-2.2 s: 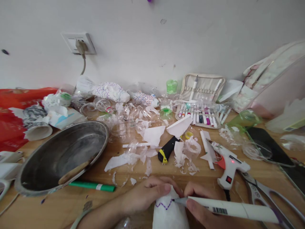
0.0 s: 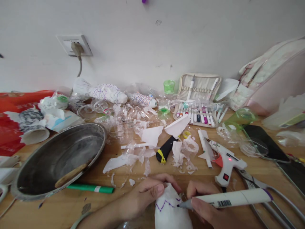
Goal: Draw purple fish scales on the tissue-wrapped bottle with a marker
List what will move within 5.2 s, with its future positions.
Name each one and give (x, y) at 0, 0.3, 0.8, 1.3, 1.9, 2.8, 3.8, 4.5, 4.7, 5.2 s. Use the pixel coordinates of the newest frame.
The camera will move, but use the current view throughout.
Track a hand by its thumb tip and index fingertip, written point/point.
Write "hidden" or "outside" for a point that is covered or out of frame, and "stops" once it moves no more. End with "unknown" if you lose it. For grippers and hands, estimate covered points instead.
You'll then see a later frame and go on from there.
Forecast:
white-barreled purple marker: (226, 200) (225, 197) (223, 193) (228, 193) (230, 208) (227, 215) (229, 202) (224, 196) (224, 192) (223, 193)
left hand: (169, 186)/(180, 206) (169, 187)/(180, 207) (169, 187)/(179, 209) (169, 186)/(178, 209) (168, 179)/(181, 197) (171, 184)/(181, 201) (172, 185)/(182, 203) (173, 186)/(181, 204) (172, 184)/(183, 202) (171, 184)/(181, 202)
right hand: (184, 196)/(197, 211) (183, 192)/(194, 207) (189, 189)/(195, 204) (193, 183)/(196, 202) (185, 201)/(195, 213) (179, 205)/(190, 214) (183, 198)/(197, 211) (182, 193)/(195, 209) (185, 189)/(196, 205) (185, 192)/(196, 206)

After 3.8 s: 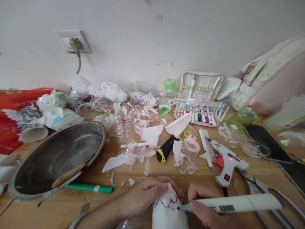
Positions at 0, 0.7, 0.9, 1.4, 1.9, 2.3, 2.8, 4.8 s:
tissue-wrapped bottle: (169, 210) (170, 209) (170, 210) (170, 211) (170, 211) (170, 211) (169, 211) (163, 212)
white-barreled purple marker: (232, 205) (226, 198) (226, 194) (225, 195) (226, 192) (229, 199) (232, 200) (234, 214)
left hand: (173, 186)/(182, 204) (173, 188)/(182, 206) (173, 185)/(183, 204) (172, 185)/(182, 203) (173, 187)/(182, 205) (172, 188)/(183, 205) (167, 188)/(177, 204) (167, 200)/(177, 218)
right hand: (184, 200)/(198, 213) (183, 194)/(196, 211) (186, 191)/(197, 207) (186, 193)/(197, 207) (188, 188)/(200, 206) (187, 194)/(197, 208) (191, 186)/(198, 203) (190, 210)/(198, 222)

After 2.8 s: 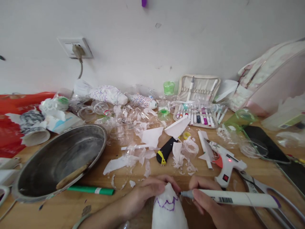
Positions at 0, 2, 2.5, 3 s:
tissue-wrapped bottle: (169, 210) (163, 211) stops
white-barreled purple marker: (230, 198) (232, 212) hidden hidden
left hand: (167, 188)/(177, 203) (167, 199)/(176, 217) (166, 202)/(174, 224) (164, 204)/(171, 224)
right hand: (189, 186)/(197, 203) (189, 209)/(197, 221) unknown

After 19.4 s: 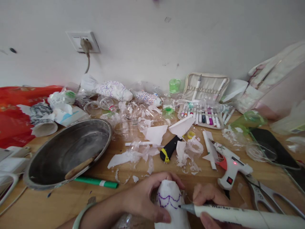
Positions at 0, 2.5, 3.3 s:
left hand: outside/(179, 195) outside/(181, 189) outside/(174, 192)

